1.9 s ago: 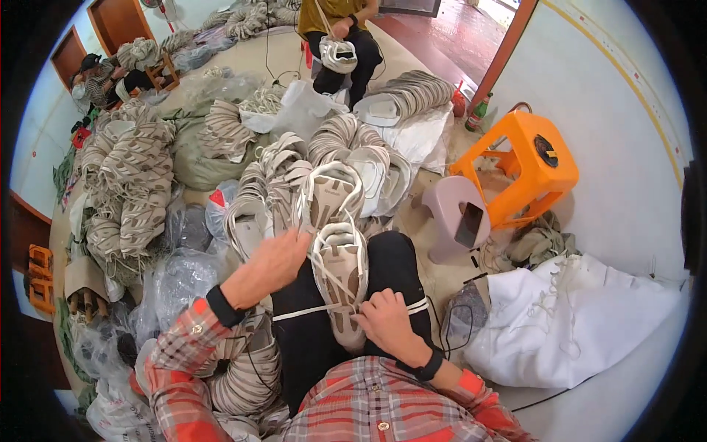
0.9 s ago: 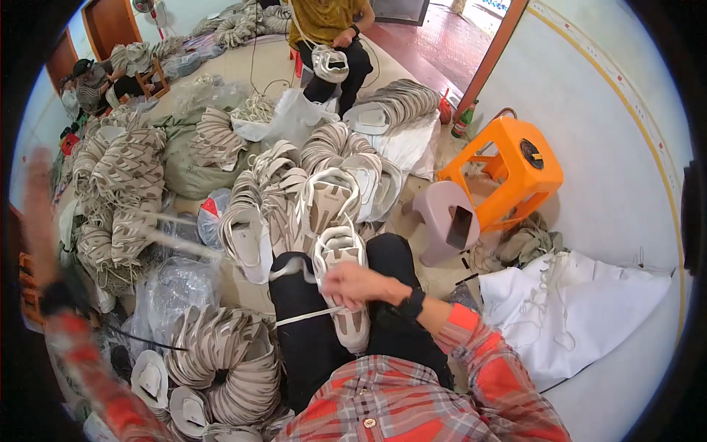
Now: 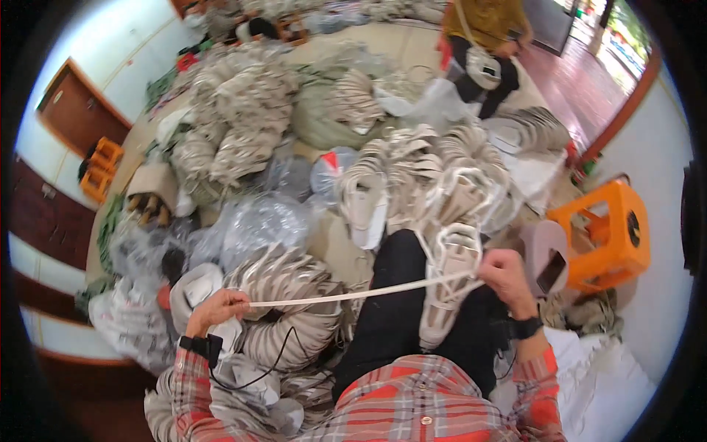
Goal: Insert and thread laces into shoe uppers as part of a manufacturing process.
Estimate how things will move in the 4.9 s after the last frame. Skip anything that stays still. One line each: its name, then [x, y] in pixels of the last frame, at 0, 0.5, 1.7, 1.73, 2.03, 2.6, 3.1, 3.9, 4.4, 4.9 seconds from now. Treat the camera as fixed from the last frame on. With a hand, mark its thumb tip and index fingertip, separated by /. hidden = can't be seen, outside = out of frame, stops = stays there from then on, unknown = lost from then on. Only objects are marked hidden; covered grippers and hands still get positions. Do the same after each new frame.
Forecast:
white flat shoelace: [376, 292] [362, 341] [433, 319] [433, 319] [434, 316] [459, 290] [486, 298] [442, 299] [453, 304] [453, 302]
beige and white shoe upper: [447, 285] [447, 285] [452, 281] [453, 281] [449, 282] [448, 280] [465, 281] [465, 281] [458, 281] [455, 280]
left hand: [249, 308]/[249, 313] [202, 291]/[203, 293] [428, 307]/[423, 308] [428, 308]/[423, 308] [429, 305]/[421, 306] [437, 308]/[426, 310] [422, 308]/[420, 312] [405, 296]/[408, 292] [453, 294]/[455, 290] [453, 295]/[453, 295]
right hand: [474, 271]/[480, 278] [486, 355]/[485, 351] [446, 296]/[438, 298] [445, 294]/[439, 298] [440, 298]/[444, 297] [522, 226]/[522, 217] unknown

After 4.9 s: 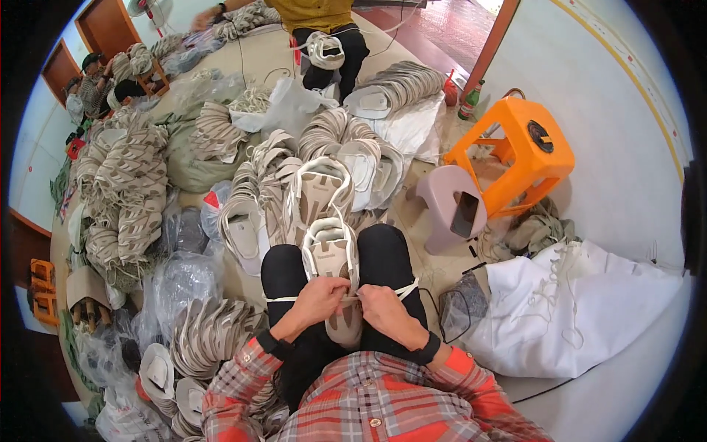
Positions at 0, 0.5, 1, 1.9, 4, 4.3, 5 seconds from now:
white flat shoelace: [350, 297] [335, 294] [353, 292] [317, 292] [323, 308] [319, 280] [344, 277]
left hand: [345, 291]/[348, 290] [328, 267]/[326, 260] [342, 283]/[340, 278] [254, 288]/[258, 292] [316, 290]/[312, 293] [258, 336]/[272, 346] [314, 327]/[322, 319]
right hand: [364, 297]/[365, 296] [360, 299]/[355, 294] [363, 299]/[362, 294] [361, 281]/[366, 277] [327, 289]/[322, 293] [396, 205]/[394, 211] [586, 171]/[581, 151]

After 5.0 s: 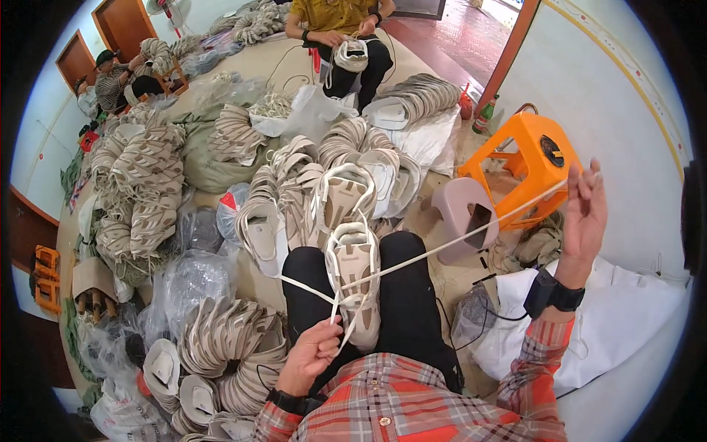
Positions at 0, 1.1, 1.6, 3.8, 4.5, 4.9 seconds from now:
white flat shoelace: [370, 277] [387, 281] [363, 283] [152, 196] [372, 281] [359, 291]
left hand: [333, 327]/[340, 320] [339, 312]/[336, 299] [332, 290]/[336, 285] [139, 220]/[142, 202] [359, 256]/[357, 251] [355, 252]/[364, 247]
right hand: [594, 182]/[590, 164] [672, 190]/[670, 181] [408, 269]/[402, 263] [181, 199]/[191, 218] [477, 234]/[473, 221] [376, 283]/[372, 277]

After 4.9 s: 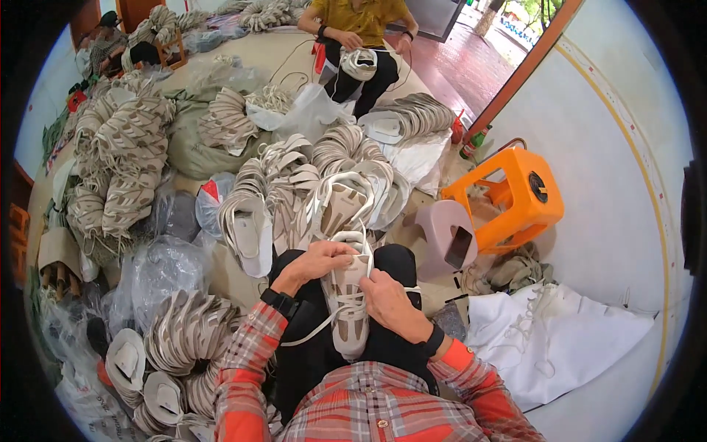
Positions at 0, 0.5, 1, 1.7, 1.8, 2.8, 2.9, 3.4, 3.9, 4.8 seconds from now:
white flat shoelace: [351, 301] [348, 303] [348, 302] [340, 310] [341, 308] [362, 301] [361, 302] [346, 295] [323, 289] [262, 323]
left hand: [349, 261]/[357, 257] [353, 260]/[361, 257] [353, 260]/[360, 257] [351, 293]/[352, 280] [349, 293]/[349, 283] [332, 290]/[326, 288] [333, 292]/[327, 287] [305, 296]/[306, 289] [224, 289]/[224, 273] [137, 350]/[138, 351]
right hand: [369, 294]/[366, 288] [362, 296]/[358, 292] [355, 289]/[357, 282] outside outside/[266, 436] [389, 326]/[389, 326] [386, 324]/[387, 325] [379, 301]/[388, 302] [374, 273]/[371, 268] [324, 306]/[329, 304]

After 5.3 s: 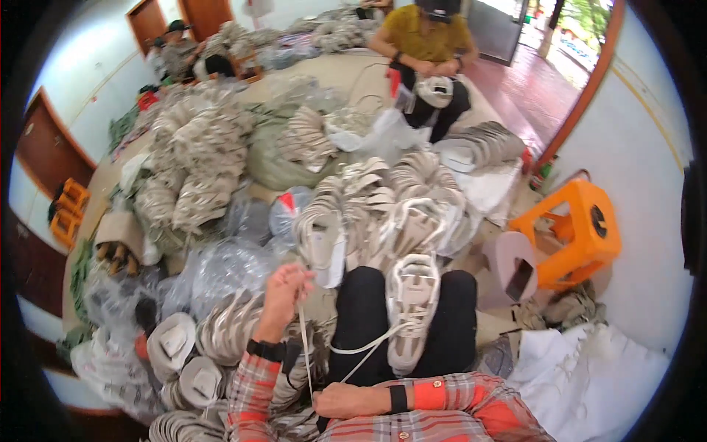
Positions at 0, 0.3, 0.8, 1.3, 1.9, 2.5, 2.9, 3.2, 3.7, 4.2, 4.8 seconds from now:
white flat shoelace: [359, 354] [389, 322] [397, 318] [392, 318] [406, 302] [428, 301] [424, 305] [423, 302] [414, 306] [401, 290] [413, 302]
left hand: [298, 274]/[299, 266] [376, 302]/[377, 301] [390, 304]/[384, 306] [382, 312]/[377, 319] [337, 314]/[341, 301] [415, 298]/[417, 291] [418, 300]/[419, 295] [418, 299]/[420, 295] [387, 275]/[390, 271] [347, 277]/[346, 281] [286, 263]/[286, 269]
right hand: [332, 412]/[325, 402] [411, 304]/[408, 297] [408, 301]/[399, 304] [409, 300]/[411, 300] [524, 260]/[525, 255] [457, 304]/[454, 298] [436, 310]/[437, 302] [433, 307]/[433, 300] [439, 314]/[439, 309] [414, 308]/[419, 300] [451, 339]/[455, 334]

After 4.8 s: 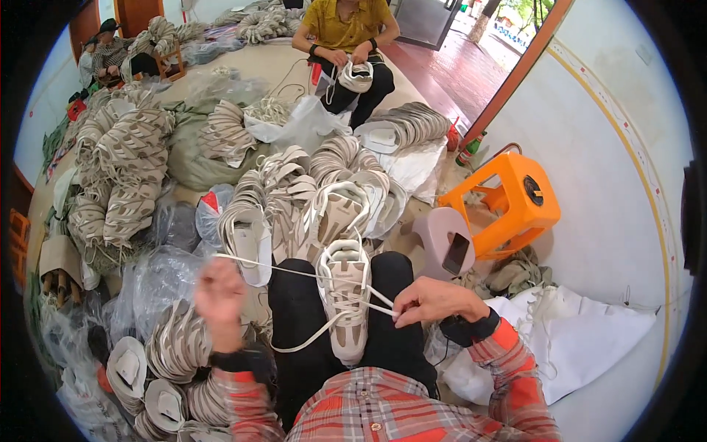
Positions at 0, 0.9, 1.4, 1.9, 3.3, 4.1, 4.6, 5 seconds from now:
white flat shoelace: [348, 290] [335, 306] [333, 301] [333, 302] [340, 281] [337, 288] [329, 296] [281, 321]
left hand: [213, 266]/[215, 273] [310, 286]/[314, 281] [317, 285]/[318, 283] [317, 282]/[316, 284] [284, 290]/[292, 286] [333, 324]/[326, 317] [295, 297]/[292, 295] [143, 345]/[144, 347]
right hand: [395, 322]/[399, 317] [340, 321]/[334, 306] [348, 280]/[343, 272] [335, 282]/[333, 277] [427, 235]/[424, 234] [428, 250]/[427, 245] [354, 308]/[350, 306] [327, 310]/[332, 316]

